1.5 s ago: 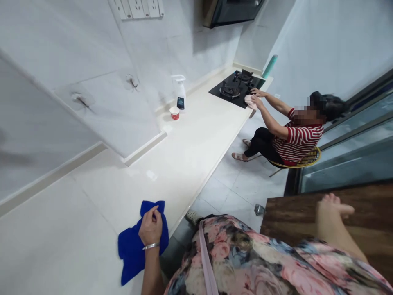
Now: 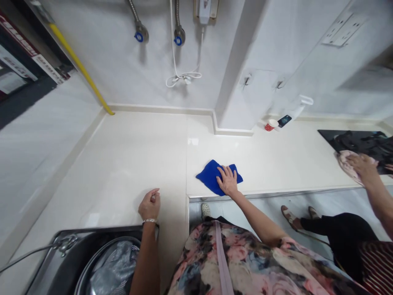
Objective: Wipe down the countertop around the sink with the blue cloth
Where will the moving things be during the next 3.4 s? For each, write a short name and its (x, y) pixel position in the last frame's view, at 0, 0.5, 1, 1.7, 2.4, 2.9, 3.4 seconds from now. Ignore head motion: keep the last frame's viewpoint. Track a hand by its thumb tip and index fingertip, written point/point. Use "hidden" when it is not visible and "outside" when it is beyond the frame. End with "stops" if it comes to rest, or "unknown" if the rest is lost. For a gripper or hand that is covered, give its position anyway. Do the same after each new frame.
blue cloth: (219, 177) (211, 169) (209, 156) (221, 171) (202, 136) (201, 124) (201, 130)
left hand: (156, 193)/(157, 189) (155, 193)/(155, 190) (146, 213)/(145, 210) (148, 202)/(147, 200) (149, 204)/(146, 205) unknown
right hand: (217, 177)/(218, 167) (205, 170)/(204, 160) (203, 157)/(203, 148) (217, 170)/(215, 162) (199, 133)/(196, 129) (197, 120)/(197, 117) (197, 127)/(200, 122)

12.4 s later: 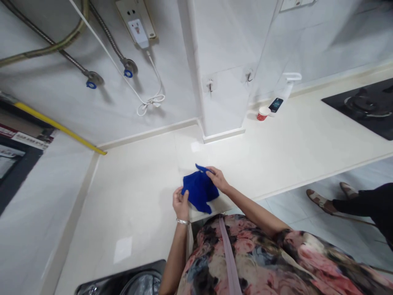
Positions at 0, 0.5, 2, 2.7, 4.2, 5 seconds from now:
blue cloth: (200, 188) (196, 188) (160, 149) (190, 182) (185, 157) (196, 177)
left hand: (187, 190)/(182, 188) (174, 194)/(173, 193) (143, 170)/(143, 168) (180, 205)/(179, 203) (148, 175)/(146, 172) (172, 189)/(170, 185)
right hand: (206, 171)/(203, 170) (217, 169)/(214, 167) (189, 136)/(183, 135) (216, 177)/(214, 174) (222, 154)/(220, 154) (220, 166)/(218, 165)

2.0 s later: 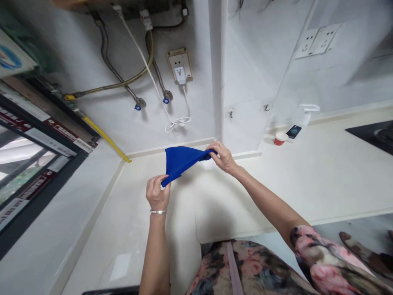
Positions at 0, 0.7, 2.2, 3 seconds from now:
blue cloth: (184, 161) (204, 198) (206, 171) (212, 193)
left hand: (167, 178)/(167, 176) (192, 221)/(190, 219) (173, 183)/(170, 181) (188, 201)/(185, 197)
right hand: (210, 152)/(205, 151) (230, 197)/(229, 194) (241, 172)/(238, 172) (236, 185)/(234, 184)

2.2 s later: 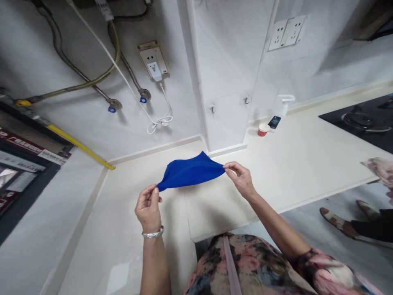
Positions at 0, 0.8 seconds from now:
blue cloth: (191, 172) (201, 192)
left hand: (157, 189)/(154, 187) (177, 204)/(175, 200)
right hand: (225, 169)/(223, 169) (225, 181)/(222, 181)

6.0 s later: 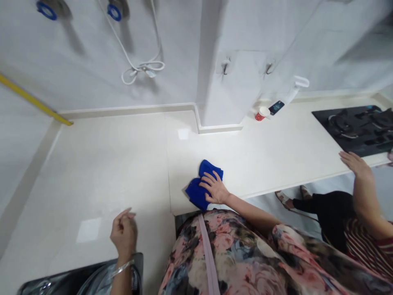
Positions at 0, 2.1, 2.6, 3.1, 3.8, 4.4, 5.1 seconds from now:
blue cloth: (204, 184) (185, 151) (196, 174) (225, 185) (150, 184) (182, 186) (176, 165)
right hand: (204, 194)/(197, 184) (182, 158)/(178, 149) (191, 187)/(191, 173) (223, 195)/(220, 189) (147, 197)/(141, 188) (187, 194)/(178, 193) (171, 176)/(167, 169)

